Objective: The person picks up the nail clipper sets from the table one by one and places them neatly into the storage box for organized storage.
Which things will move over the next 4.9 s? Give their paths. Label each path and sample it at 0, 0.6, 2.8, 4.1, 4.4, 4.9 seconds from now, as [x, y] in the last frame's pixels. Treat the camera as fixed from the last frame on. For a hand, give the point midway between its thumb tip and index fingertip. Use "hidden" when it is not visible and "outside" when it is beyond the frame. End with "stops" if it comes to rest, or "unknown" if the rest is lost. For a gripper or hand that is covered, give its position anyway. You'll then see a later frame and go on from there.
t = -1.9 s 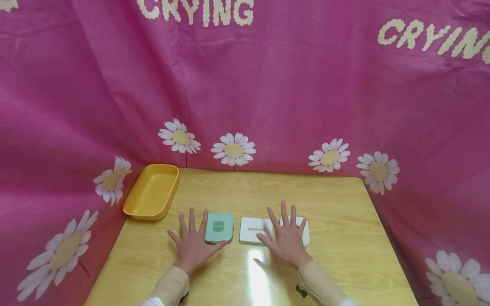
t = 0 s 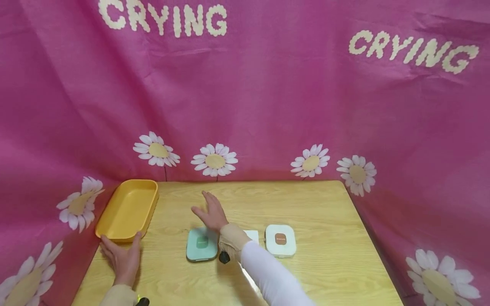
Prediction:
yellow plastic storage box: [128, 211] [128, 211] [134, 212] [146, 217] [147, 217] [157, 210]
right hand: [204, 197] [180, 192] [163, 195] [184, 197] [186, 197] [194, 194]

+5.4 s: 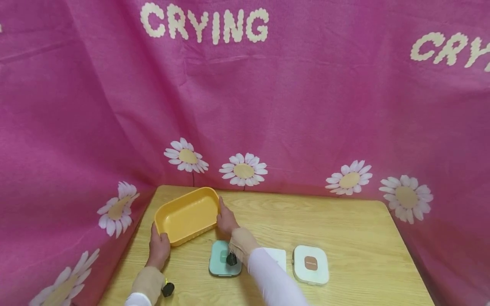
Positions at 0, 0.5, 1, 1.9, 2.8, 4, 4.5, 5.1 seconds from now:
yellow plastic storage box: [188, 216] [198, 212] [207, 210] [218, 208] [233, 209] [242, 210] [248, 213] [255, 214]
left hand: [164, 223] [173, 216] [183, 211] [194, 207] [208, 206] [217, 205] [223, 205] [228, 205]
right hand: [224, 202] [233, 201] [241, 200] [252, 202] [266, 205] [275, 208] [281, 210] [287, 212]

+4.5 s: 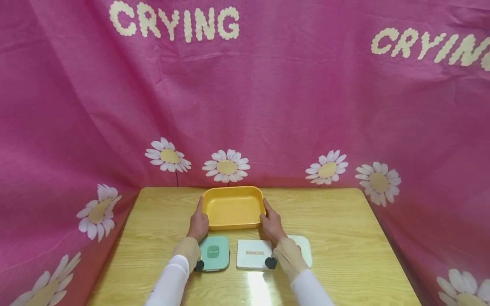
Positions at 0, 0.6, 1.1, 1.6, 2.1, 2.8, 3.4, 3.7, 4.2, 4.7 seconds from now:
right hand: [265, 204] [271, 205] [272, 205] [274, 205] [274, 203] [270, 202] [269, 201] [268, 201] [269, 206] [255, 225]

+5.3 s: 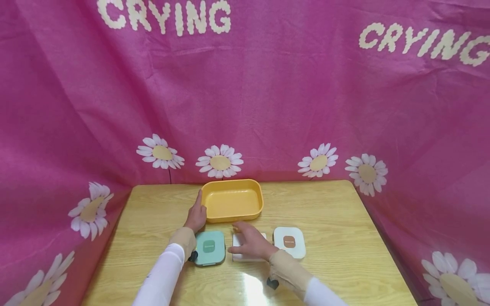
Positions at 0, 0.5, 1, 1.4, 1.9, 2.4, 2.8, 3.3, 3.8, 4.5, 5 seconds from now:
mint green nail clipper case: [209, 247] [209, 247] [209, 247] [209, 248] [209, 249] [211, 247] [218, 243] [228, 239] [230, 236] [232, 215] [230, 207]
right hand: [234, 233] [222, 237] [219, 242] [217, 243] [215, 243] [218, 242] [225, 238] [234, 235] [236, 232] [238, 213] [237, 205]

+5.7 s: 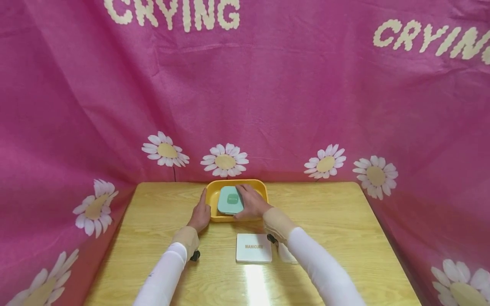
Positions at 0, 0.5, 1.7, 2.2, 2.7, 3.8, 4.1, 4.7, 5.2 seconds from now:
mint green nail clipper case: [232, 201] [231, 197] hidden [221, 202] stops

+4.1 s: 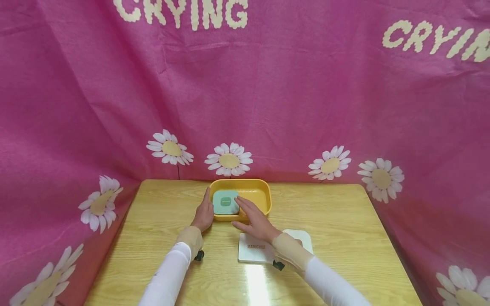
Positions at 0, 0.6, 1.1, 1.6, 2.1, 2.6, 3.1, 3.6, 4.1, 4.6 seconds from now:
right hand: [238, 208] [243, 231] [248, 239] [251, 243] [253, 244] [253, 244] [254, 244] [253, 243] [253, 241] [255, 236]

